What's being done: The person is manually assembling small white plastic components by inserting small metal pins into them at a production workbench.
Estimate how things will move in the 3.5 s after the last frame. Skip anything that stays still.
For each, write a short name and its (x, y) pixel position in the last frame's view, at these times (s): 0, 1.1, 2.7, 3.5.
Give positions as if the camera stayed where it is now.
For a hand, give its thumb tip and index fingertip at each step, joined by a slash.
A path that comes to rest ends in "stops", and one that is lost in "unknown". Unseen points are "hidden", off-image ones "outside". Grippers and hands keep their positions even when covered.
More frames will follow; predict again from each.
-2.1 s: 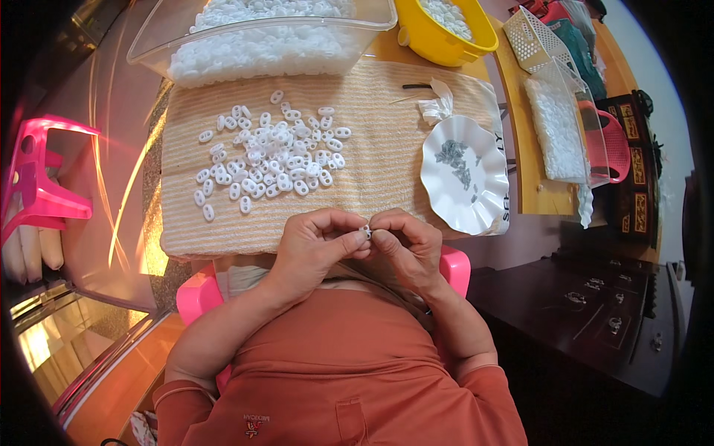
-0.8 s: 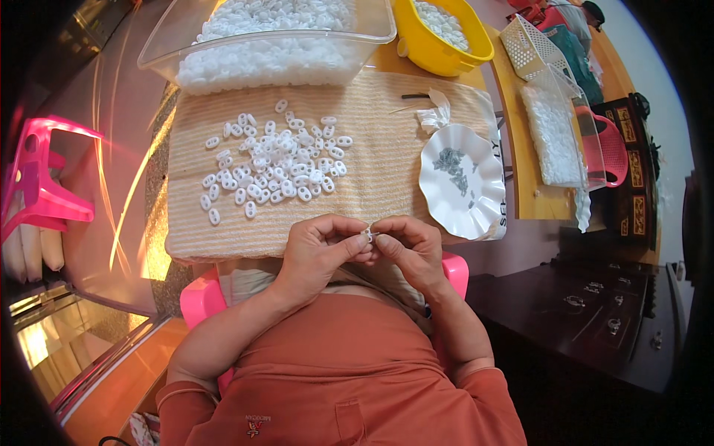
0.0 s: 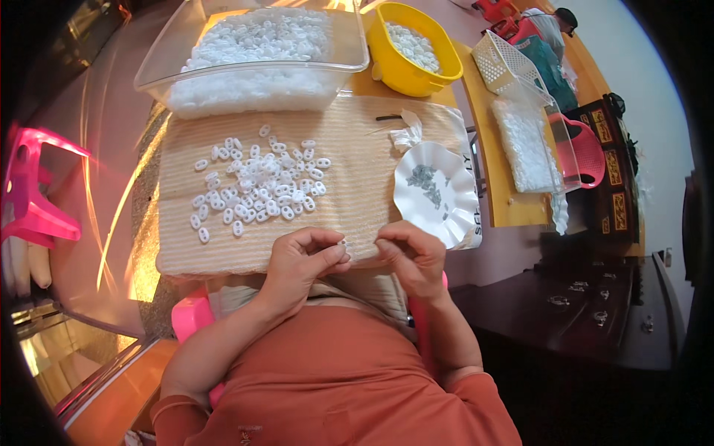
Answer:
left hand: (338, 248)/(340, 239) (333, 238)/(337, 227) (330, 237)/(332, 228) (328, 236)/(331, 228)
right hand: (381, 246)/(379, 238) (337, 187)/(336, 180) (349, 187)/(342, 172) (355, 224)/(351, 205)

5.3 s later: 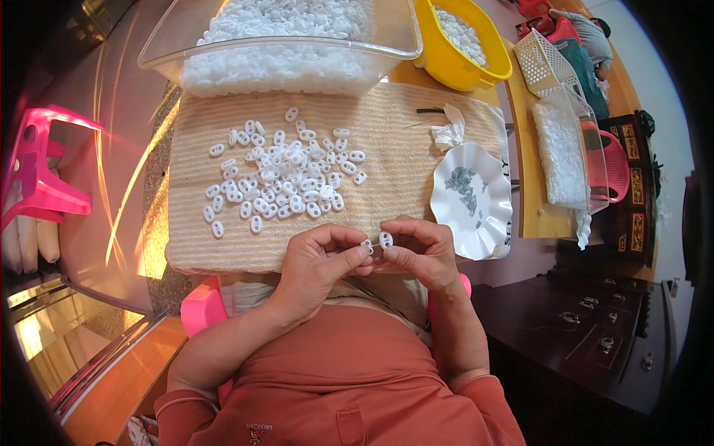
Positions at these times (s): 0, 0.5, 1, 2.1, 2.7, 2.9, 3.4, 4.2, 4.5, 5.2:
small white plastic insert: (367, 246) (367, 247) (368, 248) (371, 250) (372, 254) (374, 255) (375, 258) (375, 263) (374, 265) hidden
white oval two-hole plastic shell: (386, 240) (385, 242) (381, 246) (378, 249) (380, 253) (381, 254) (383, 257) (382, 261) (380, 264) (375, 261)
left hand: (362, 249)/(363, 238) (362, 249)/(363, 239) (363, 250)/(365, 239) (362, 251)/(367, 241) (362, 253)/(367, 244) (363, 255)/(366, 245) (364, 258)/(367, 249) (369, 262)/(364, 257) (369, 265)/(363, 261) (366, 261)/(355, 256)
right hand: (388, 253)/(381, 227) (388, 254)/(381, 228) (384, 257)/(377, 232) (383, 262)/(374, 236) (385, 266)/(376, 239) (386, 267)/(376, 240) (387, 267)/(377, 243) (385, 275)/(376, 249) (383, 278)/(374, 254) (378, 273)/(368, 252)

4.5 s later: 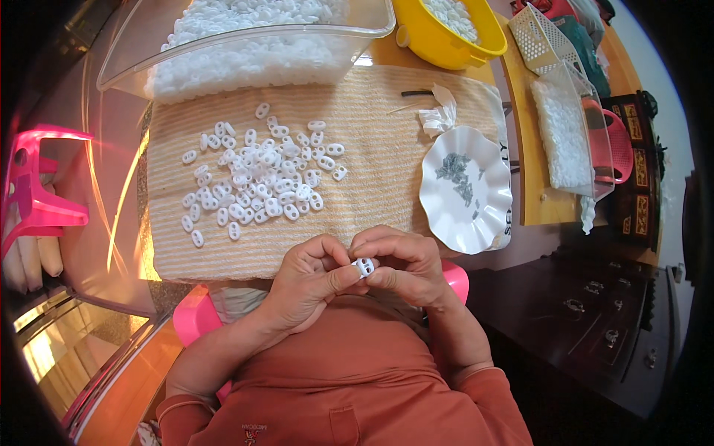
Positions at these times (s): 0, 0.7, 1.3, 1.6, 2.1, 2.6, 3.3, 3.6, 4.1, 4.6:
left hand: (353, 268)/(347, 263) (350, 263)/(339, 257) (350, 261)/(331, 258) (351, 262)/(340, 256) (359, 260)/(353, 255) (367, 266)/(363, 263) (371, 263)/(366, 260) stops
right hand: (368, 281)/(358, 255) (363, 275)/(352, 253) (363, 271)/(351, 252) (367, 267)/(360, 253) (492, 46)/(496, 28) (352, 157)/(349, 144) (342, 141)/(327, 132) (338, 146)/(333, 134) (338, 156)/(336, 143) (327, 163)/(327, 151)

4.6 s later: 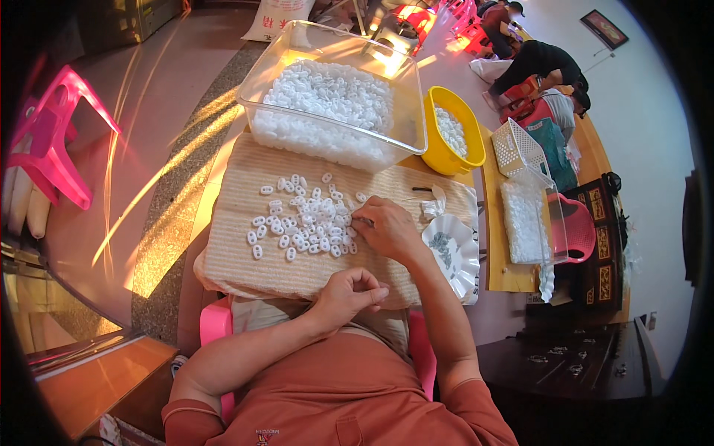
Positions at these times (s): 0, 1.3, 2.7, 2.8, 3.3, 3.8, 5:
small white plastic insert: hidden (375, 278) (379, 289) stops
left hand: (385, 290)/(378, 291) (371, 279)/(372, 275) (374, 291)/(372, 279) (375, 291)/(376, 280) (375, 296)/(377, 287) (375, 295)/(375, 287) (374, 289)/(376, 282)
right hand: (360, 225)/(360, 218) (382, 281)/(377, 271) (397, 288)/(398, 278) (430, 275)/(431, 266) (459, 266)/(456, 261) (458, 268)/(454, 265) (390, 283)/(387, 282)

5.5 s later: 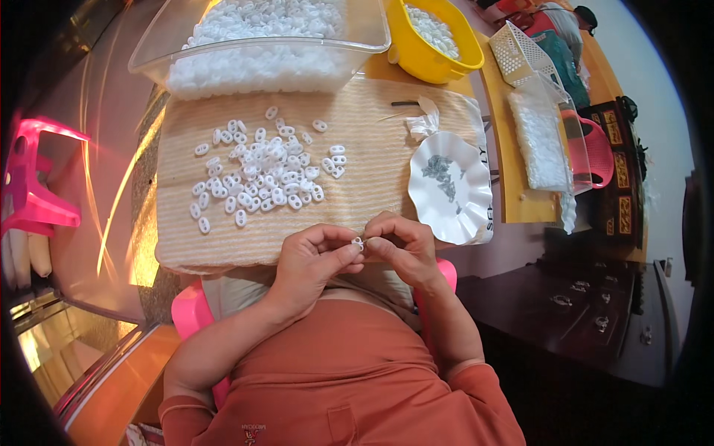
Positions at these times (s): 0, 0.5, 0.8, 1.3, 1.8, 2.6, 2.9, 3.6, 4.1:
left hand: (353, 248)/(356, 235) (353, 248)/(356, 236) (354, 250)/(357, 238) (353, 247)/(355, 235) (354, 247)/(357, 236) (354, 247)/(355, 235) (352, 243)/(355, 234) (346, 236)/(346, 227) (345, 235)/(345, 226)
right hand: (371, 242)/(368, 239) (368, 246)/(366, 241) (368, 248)/(368, 244) (368, 243)/(363, 243) (370, 240)/(364, 243) (367, 239)/(364, 243) (371, 236)/(363, 237) (348, 163)/(348, 156) (351, 171)/(351, 155)

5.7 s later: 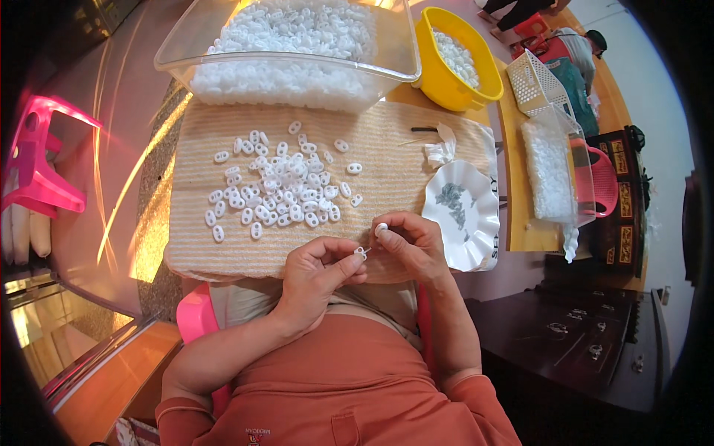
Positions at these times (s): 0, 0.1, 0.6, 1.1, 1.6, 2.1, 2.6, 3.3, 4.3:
white oval two-hole plastic shell: (382, 230) (380, 230) (381, 238) (379, 248) (379, 250) (378, 252) (373, 257) stops
right hand: (382, 234)/(374, 222) (382, 235)/(376, 222) (382, 249)/(378, 225) (382, 259)/(376, 238) (383, 260)/(376, 238) (382, 263)/(374, 240) (378, 269)/(369, 246) stops

